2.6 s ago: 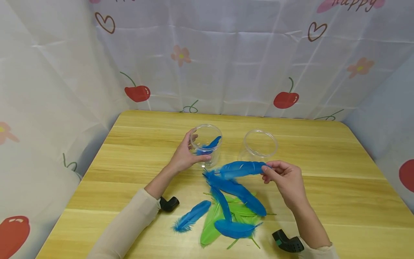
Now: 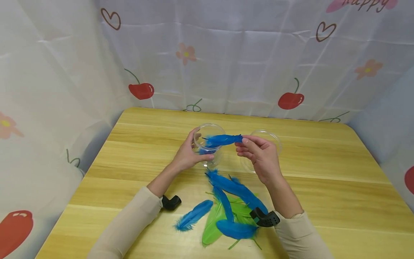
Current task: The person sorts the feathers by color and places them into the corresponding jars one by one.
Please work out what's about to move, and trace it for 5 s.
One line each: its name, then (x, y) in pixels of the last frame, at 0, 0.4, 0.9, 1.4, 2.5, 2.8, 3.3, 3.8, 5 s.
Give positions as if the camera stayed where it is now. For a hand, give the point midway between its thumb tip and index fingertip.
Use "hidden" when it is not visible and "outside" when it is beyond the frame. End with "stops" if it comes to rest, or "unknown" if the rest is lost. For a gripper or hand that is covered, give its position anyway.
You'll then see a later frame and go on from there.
right hand: (244, 139) (243, 139) (242, 144) (240, 153) (229, 175) (227, 180) (224, 188) (222, 192) (227, 186)

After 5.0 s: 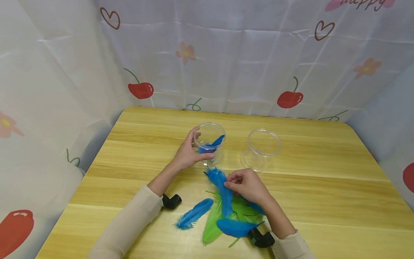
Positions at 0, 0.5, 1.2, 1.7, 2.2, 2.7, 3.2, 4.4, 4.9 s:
small blue feather: (226, 196) (226, 186) (234, 169) (240, 155) (242, 142) (239, 134) (231, 129) (223, 134) (231, 161)
right hand: (227, 184) (232, 178) (243, 163) (251, 152) (253, 141) (250, 133) (241, 131) (230, 134) (234, 138)

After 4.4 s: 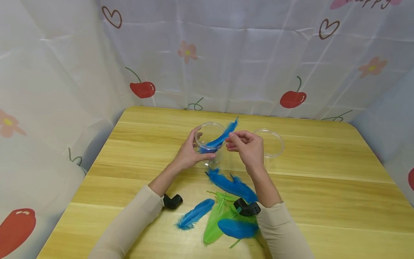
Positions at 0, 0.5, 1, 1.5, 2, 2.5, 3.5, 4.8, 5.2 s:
small blue feather: (225, 135) (228, 167) stops
right hand: (232, 134) (236, 138) (240, 142) (241, 155) (234, 169) (228, 175) (219, 182) (228, 175) (232, 170)

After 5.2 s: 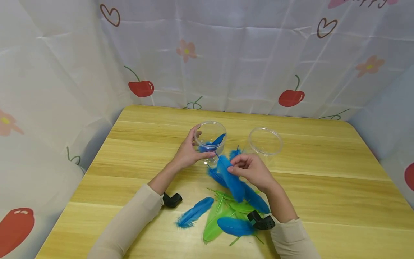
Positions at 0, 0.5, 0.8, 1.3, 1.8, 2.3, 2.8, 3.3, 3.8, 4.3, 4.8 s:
large blue feather with dark quill: (231, 178) (233, 165) (236, 155) (240, 141) (243, 128) (238, 124) (226, 130) (227, 126) (222, 130) (215, 136) (217, 135)
right hand: (231, 168) (240, 155) (244, 146) (252, 132) (256, 122) (248, 119) (234, 126) (233, 126) (226, 127) (226, 132) (236, 138)

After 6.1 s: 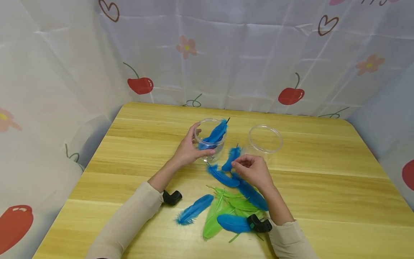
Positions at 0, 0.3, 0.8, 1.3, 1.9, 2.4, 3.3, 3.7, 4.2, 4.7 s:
small blue feather: (232, 158) (232, 158) (232, 158) (232, 158) (231, 158) (232, 157) (234, 159) (231, 160) (229, 155) (214, 142)
right hand: (235, 164) (237, 166) (237, 169) (233, 174) (230, 172) (234, 170) (238, 172) (240, 175) (239, 171) (225, 152)

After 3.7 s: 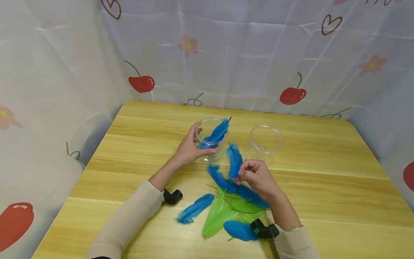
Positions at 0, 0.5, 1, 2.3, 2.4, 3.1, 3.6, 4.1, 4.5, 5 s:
small blue feather: (235, 160) (232, 155) (219, 142) hidden hidden hidden hidden hidden hidden hidden
right hand: (242, 175) (240, 171) (227, 152) (229, 145) (230, 148) (218, 175) (212, 187) (209, 196) stops

